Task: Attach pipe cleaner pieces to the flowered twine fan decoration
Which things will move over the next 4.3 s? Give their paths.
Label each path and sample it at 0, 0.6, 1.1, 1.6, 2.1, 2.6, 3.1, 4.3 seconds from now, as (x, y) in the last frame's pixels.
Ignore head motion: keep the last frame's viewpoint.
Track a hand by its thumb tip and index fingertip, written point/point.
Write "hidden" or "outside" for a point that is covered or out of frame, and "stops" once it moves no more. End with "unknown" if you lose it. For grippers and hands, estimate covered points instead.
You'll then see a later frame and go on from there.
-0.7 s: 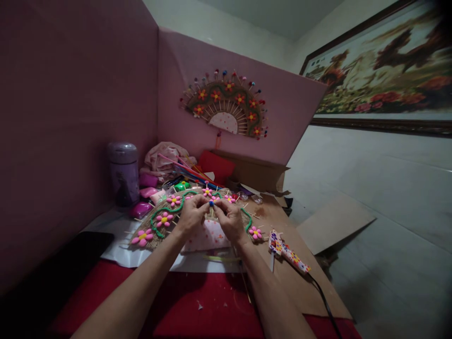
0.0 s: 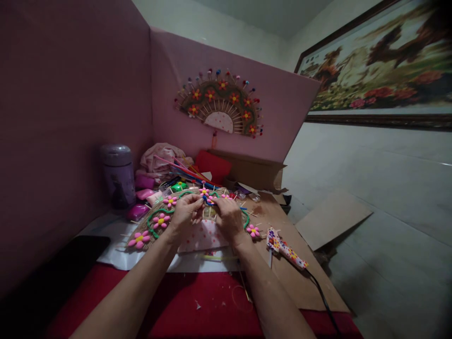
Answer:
blue pipe cleaner: (209, 202) (214, 209) (210, 206) (213, 191) (205, 202) (211, 203) (211, 203) (217, 206)
left hand: (207, 198)/(202, 201) (215, 209)/(212, 209) (212, 206)/(207, 207) (202, 197)/(197, 200) (208, 201)/(202, 205) (213, 203)/(210, 203) (213, 203)/(211, 206) (216, 208)/(215, 219)
right hand: (213, 206)/(209, 201) (218, 209)/(211, 204) (214, 210)/(210, 212) (213, 209)/(206, 198) (211, 205)/(206, 203) (219, 204)/(213, 203) (214, 205)/(212, 203) (221, 209)/(223, 213)

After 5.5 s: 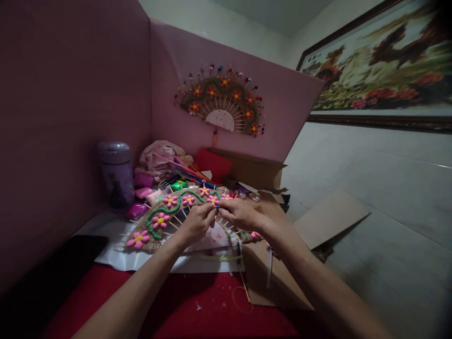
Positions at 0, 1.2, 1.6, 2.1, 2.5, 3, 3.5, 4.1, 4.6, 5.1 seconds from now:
blue pipe cleaner: (217, 206) (218, 205) (212, 190) (218, 185) (218, 185) (218, 187) (219, 188) (221, 186) (210, 171) (169, 145)
left hand: (216, 210)/(215, 223) (218, 203)/(216, 204) (200, 192)/(197, 189) (204, 195)/(200, 190) (203, 196)/(200, 190) (203, 196)/(200, 192) (204, 197)/(202, 193) (204, 198)/(202, 193) (193, 190)/(191, 185) (162, 174)/(156, 170)
right hand: (220, 210)/(219, 216) (220, 203)/(221, 210) (245, 192)/(241, 192) (281, 228)/(275, 231) (257, 223)/(252, 223) (239, 220)/(234, 212) (246, 217)/(239, 211) (237, 222)/(233, 224) (270, 207)/(268, 210) (262, 217)/(258, 219)

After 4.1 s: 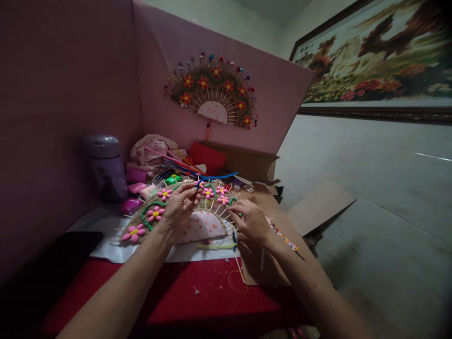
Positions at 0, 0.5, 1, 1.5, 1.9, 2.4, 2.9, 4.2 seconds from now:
blue pipe cleaner: (215, 178) (203, 164) (159, 137) (169, 132) (228, 188) (242, 212) (247, 218) (218, 197)
twine fan with pink flowers: (198, 207) (198, 207) (198, 207) (198, 207) (198, 207) (198, 207) (198, 207) (200, 193)
left hand: (197, 190)/(196, 185) (186, 183)/(184, 178) (153, 167)/(147, 163) (154, 161)/(148, 155) (203, 197)/(201, 191) (217, 212)/(216, 209) (222, 218)/(221, 214) (204, 204)/(203, 202)
right hand: (230, 212)/(227, 214) (263, 197)/(260, 199) (254, 207)/(251, 209) (217, 256)/(219, 261) (214, 252)/(211, 250) (210, 244)/(207, 243) (211, 243)/(204, 240) (239, 198)/(237, 199)

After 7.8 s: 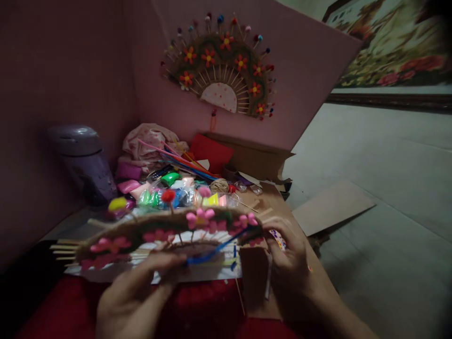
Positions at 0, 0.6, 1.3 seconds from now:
blue pipe cleaner: hidden (205, 188) (201, 201)
twine fan with pink flowers: (177, 234) (180, 208) (173, 220)
right hand: (268, 235)/(264, 233) (248, 203)/(243, 205) (254, 190)/(250, 190)

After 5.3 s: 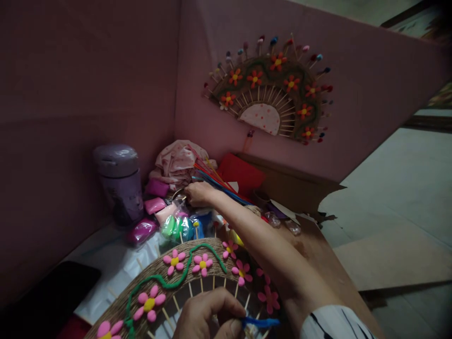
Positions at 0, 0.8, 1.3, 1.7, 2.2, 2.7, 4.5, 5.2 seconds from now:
blue pipe cleaner: hidden hidden (262, 295) (243, 250) (225, 241) outside (260, 245) (271, 294)
gold-handled scissors: (179, 197) (177, 191) (203, 152) (444, 257) hidden hidden outside outside
right hand: (190, 199)/(188, 199) (186, 193)/(177, 187) (202, 146)/(200, 134) unknown

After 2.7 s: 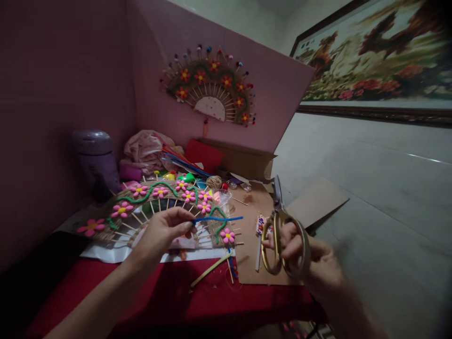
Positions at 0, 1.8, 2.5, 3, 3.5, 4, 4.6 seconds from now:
blue pipe cleaner: (215, 218) (208, 180) (216, 203) (213, 211) (214, 212) (231, 231) (231, 231)
gold-handled scissors: (280, 217) (234, 236) (220, 237) (218, 238) (219, 243) (220, 243) (230, 247)
left hand: (197, 225)/(195, 222) (191, 191)/(187, 188) (196, 207)/(193, 205) (200, 212)/(198, 212) (202, 215)/(200, 215) (199, 213)/(197, 213) (182, 197)/(177, 195)
right hand: (285, 255)/(288, 260) (235, 258)/(229, 241) (208, 252)/(216, 233) (209, 249)/(208, 240) (207, 249)/(207, 243) (210, 248)/(210, 244) (240, 261)/(229, 247)

